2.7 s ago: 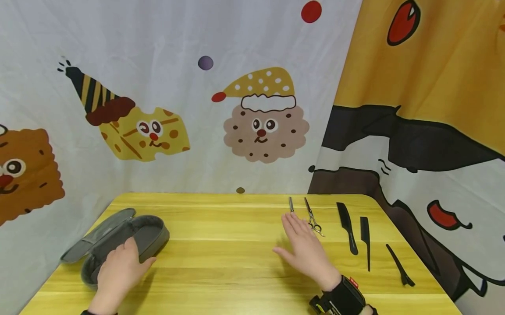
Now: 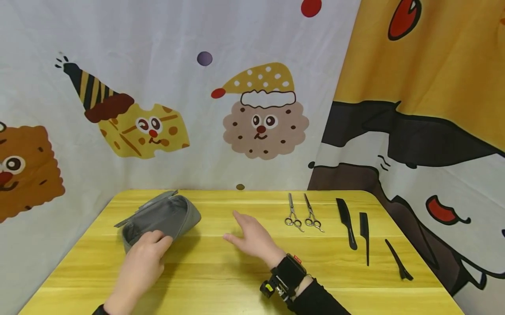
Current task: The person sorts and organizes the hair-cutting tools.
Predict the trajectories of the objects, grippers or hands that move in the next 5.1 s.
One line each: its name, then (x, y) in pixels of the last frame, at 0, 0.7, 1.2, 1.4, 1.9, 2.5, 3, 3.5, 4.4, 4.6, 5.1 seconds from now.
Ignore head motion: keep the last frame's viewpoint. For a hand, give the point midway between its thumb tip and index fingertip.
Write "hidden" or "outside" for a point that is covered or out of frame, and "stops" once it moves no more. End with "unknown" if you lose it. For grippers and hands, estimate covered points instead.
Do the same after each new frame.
gray zippered case: (159, 222) (210, 221) (225, 226) (230, 229) (244, 235) (250, 238) (252, 239) stops
left hand: (164, 250) (212, 252) (226, 264) (230, 265) (236, 268) (236, 268) (228, 270) (230, 269) (241, 256) (239, 250) (226, 228)
right hand: (229, 223) (242, 208) (255, 219) (262, 225) (277, 235) (283, 240) (287, 243) (289, 244) (293, 233) (297, 227) (307, 215)

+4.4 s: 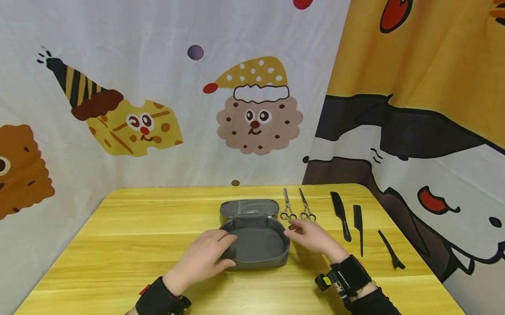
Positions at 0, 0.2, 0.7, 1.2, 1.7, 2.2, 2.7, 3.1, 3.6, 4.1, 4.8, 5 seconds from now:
left hand: (237, 253) (235, 246) (222, 226) (214, 217) (216, 213) (221, 211) (229, 210) (233, 210) (243, 208) (250, 209) unknown
right hand: (289, 228) (292, 222) (302, 210) (310, 206) (310, 204) (308, 209) (307, 209) (309, 209) (310, 211) (310, 212) (314, 209) (310, 201)

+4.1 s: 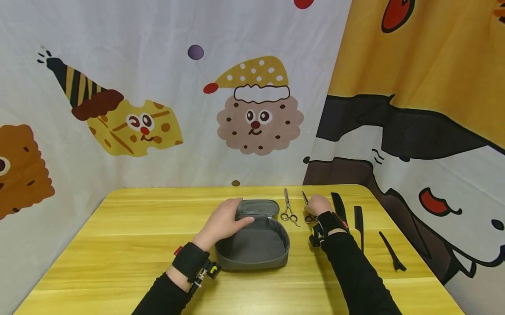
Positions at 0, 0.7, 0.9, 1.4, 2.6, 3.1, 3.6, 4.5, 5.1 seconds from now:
silver cutting scissors: (308, 206) (309, 205) (308, 199) (294, 184) (269, 193) (268, 195) (266, 197) (259, 197) (246, 200)
right hand: (311, 213) (314, 210) (310, 202) (294, 185) (270, 194) (268, 196) (267, 198) (269, 193) (278, 194)

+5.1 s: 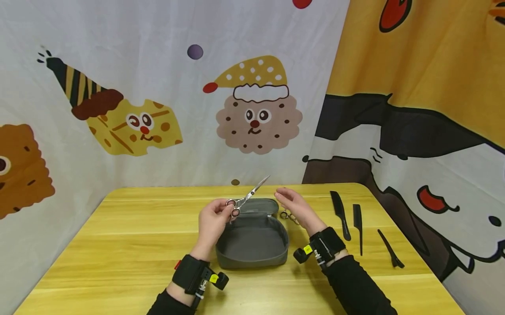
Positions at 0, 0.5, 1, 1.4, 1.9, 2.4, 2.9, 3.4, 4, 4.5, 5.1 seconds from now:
silver cutting scissors: (246, 198) (233, 201) (228, 203) (222, 204) (217, 205) (211, 205) (210, 205) (209, 202) (218, 197) (221, 194) (224, 193)
left hand: (235, 205) (221, 206) (215, 207) (208, 208) (203, 209) (195, 207) (194, 207) (196, 202) (207, 195) (210, 193) (215, 194)
right hand: (278, 193) (282, 195) (281, 200) (277, 206) (277, 208) (278, 201) stops

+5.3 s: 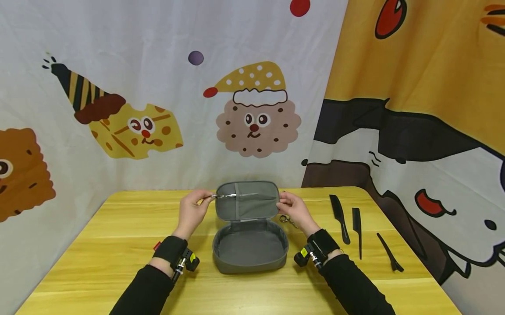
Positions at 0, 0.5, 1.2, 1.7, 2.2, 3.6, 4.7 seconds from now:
silver cutting scissors: (224, 196) (233, 195) (239, 195) (242, 197) (242, 198) (239, 206) (239, 206)
left hand: (215, 197) (225, 195) (228, 191) (230, 190) (229, 191) (220, 205) (221, 212)

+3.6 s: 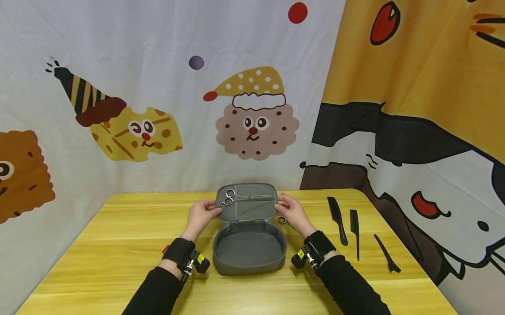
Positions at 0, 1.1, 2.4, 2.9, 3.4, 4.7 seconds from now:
silver thinning scissors: (282, 219) (282, 219) (282, 219) (282, 219) (282, 219) (281, 204)
left hand: (219, 207) (220, 214) (219, 213) (214, 211) (215, 219) (242, 234)
right hand: (276, 203) (276, 209) (278, 213) (287, 209) (288, 206) (286, 211)

